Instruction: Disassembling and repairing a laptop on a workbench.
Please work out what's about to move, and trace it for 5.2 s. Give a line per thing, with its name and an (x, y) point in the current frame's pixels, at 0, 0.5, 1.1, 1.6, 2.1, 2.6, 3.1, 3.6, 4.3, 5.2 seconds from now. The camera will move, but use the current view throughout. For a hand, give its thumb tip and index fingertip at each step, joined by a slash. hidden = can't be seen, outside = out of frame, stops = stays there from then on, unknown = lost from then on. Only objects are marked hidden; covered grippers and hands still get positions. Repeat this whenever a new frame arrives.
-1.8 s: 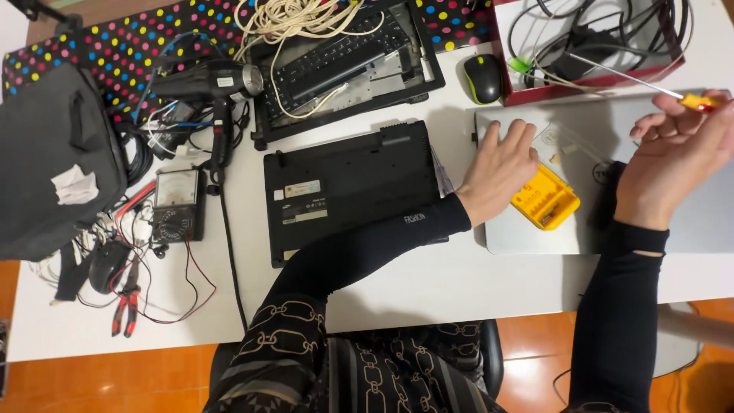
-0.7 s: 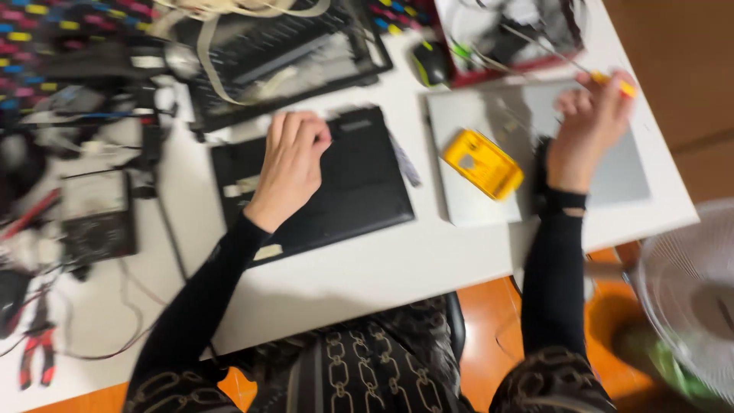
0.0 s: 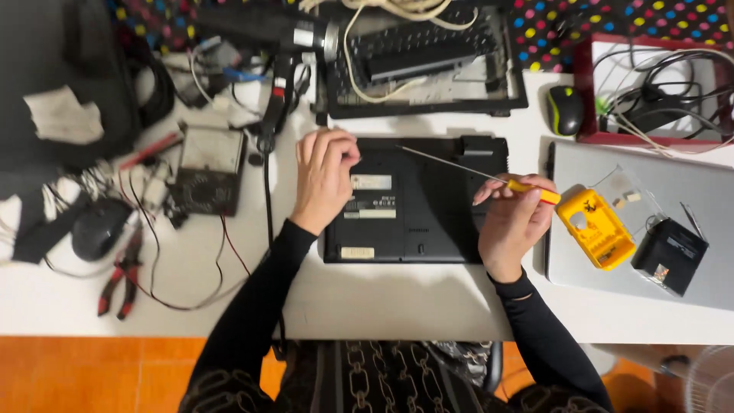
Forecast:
yellow and red handled screwdriver: (505, 181) (481, 196) (477, 196) (473, 203) (413, 125) (369, 109) (360, 108) (358, 107) (342, 107) (333, 104)
tiny dark screw: hidden (367, 168) (372, 170) hidden hidden hidden (331, 146) (340, 149) stops
left hand: (348, 161)/(350, 156) (358, 163)/(359, 159) (359, 163)/(362, 161) (357, 170)/(362, 170) (338, 158)/(339, 153) (329, 146)/(329, 140) (330, 146)/(327, 147) (338, 154)/(330, 151) stops
right hand: (538, 194)/(522, 188) (509, 207)/(498, 196) (506, 205)/(494, 196) (492, 208)/(489, 199) (398, 152)/(404, 118) (360, 127)/(366, 108) (347, 116)/(368, 97) (341, 115)/(360, 85) (343, 114)/(343, 84) (340, 109)/(330, 83)

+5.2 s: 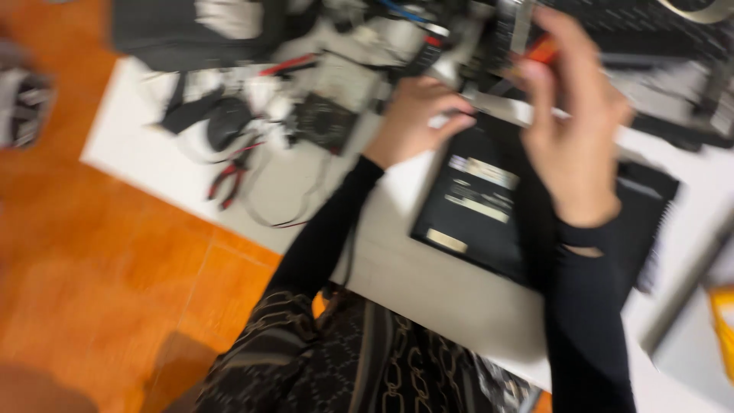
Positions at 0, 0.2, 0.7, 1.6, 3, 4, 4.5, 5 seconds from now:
yellow and red handled screwdriver: (534, 54) (525, 68) (518, 68) (499, 47) (502, 45) (505, 39) (503, 47) (506, 46)
left hand: (470, 120)/(467, 114) (477, 118)/(474, 111) (474, 120)/(474, 113) (478, 126)/(478, 105) (475, 122)/(477, 102) (473, 129)/(475, 105) (471, 133)/(475, 102) (463, 137)/(469, 105)
right hand: (536, 63)/(550, 26) (536, 58)/(546, 24) (507, 61)/(531, 35) (482, 48)/(490, 16) (486, 49)/(495, 15) (496, 38)/(499, 7) (492, 44)/(500, 14) (504, 45)/(514, 21)

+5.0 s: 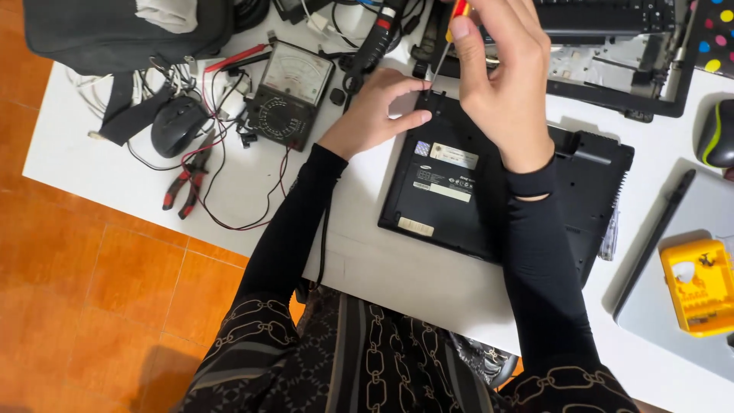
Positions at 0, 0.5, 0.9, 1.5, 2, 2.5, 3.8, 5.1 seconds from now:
yellow and red handled screwdriver: (454, 23) (460, 15) (458, 40) (456, 54) (464, 56) (450, 57) (457, 69) (472, 51)
left hand: (428, 121)/(430, 88) (426, 123)/(427, 90) (432, 129)/(434, 98) (431, 133)/(431, 104) (434, 133)/(434, 102) (429, 135)/(431, 105) (428, 141)/(428, 112) (434, 137)/(433, 108)
right hand: (453, 22)/outside (441, 32)/outside (440, 41)/(450, 7) (458, 47)/(452, 22) (441, 53)/(445, 27) (434, 57)/(437, 32) (442, 66)/(433, 46) (452, 60)/(469, 43)

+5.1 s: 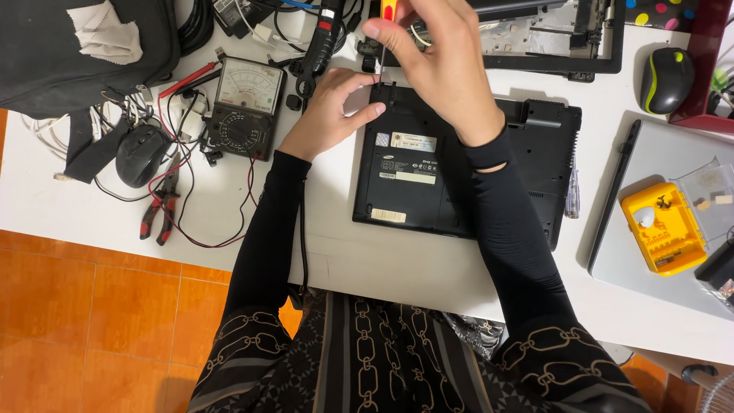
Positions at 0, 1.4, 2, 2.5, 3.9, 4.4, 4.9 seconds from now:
yellow and red handled screwdriver: (387, 17) (386, 17) outside hidden hidden hidden outside
left hand: (381, 111)/(377, 81) (382, 110)/(377, 81) (379, 109)/(378, 81) (459, 102)/(460, 82) (673, 160)/(681, 155) (599, 69)/(586, 76) (539, 46)/(527, 58)
right hand: (369, 30)/(382, 9) (371, 25)/outside (351, 12)/outside unknown

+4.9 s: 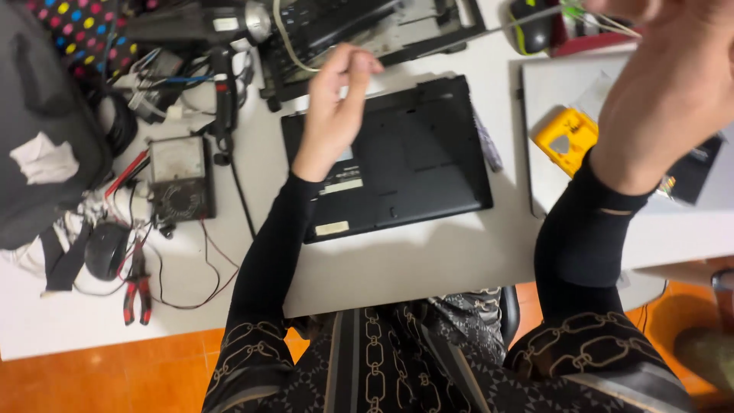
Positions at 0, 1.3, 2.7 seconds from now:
yellow and red handled screwdriver: (568, 6) (539, 34) (466, 40)
left hand: (366, 61)/(373, 70) (382, 66)/(392, 80) (392, 80)/(404, 87)
right hand: outside (612, 55)/(558, 12) (547, 37)/(554, 12)

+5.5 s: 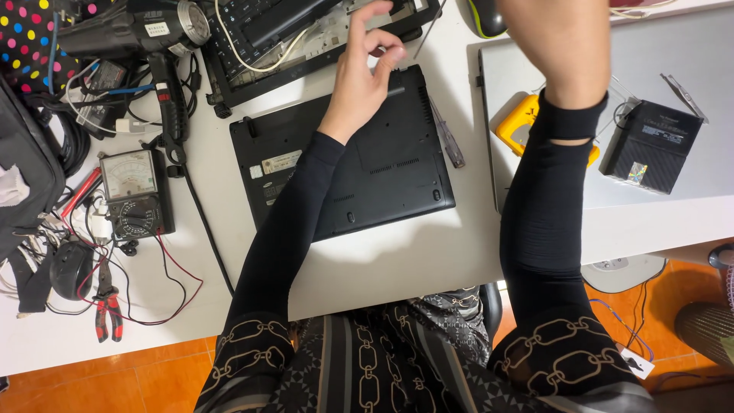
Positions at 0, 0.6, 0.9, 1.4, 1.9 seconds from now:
left hand: (403, 53)/(387, 6) (379, 35)/outside (369, 30)/outside (380, 39)/outside (385, 42)/outside

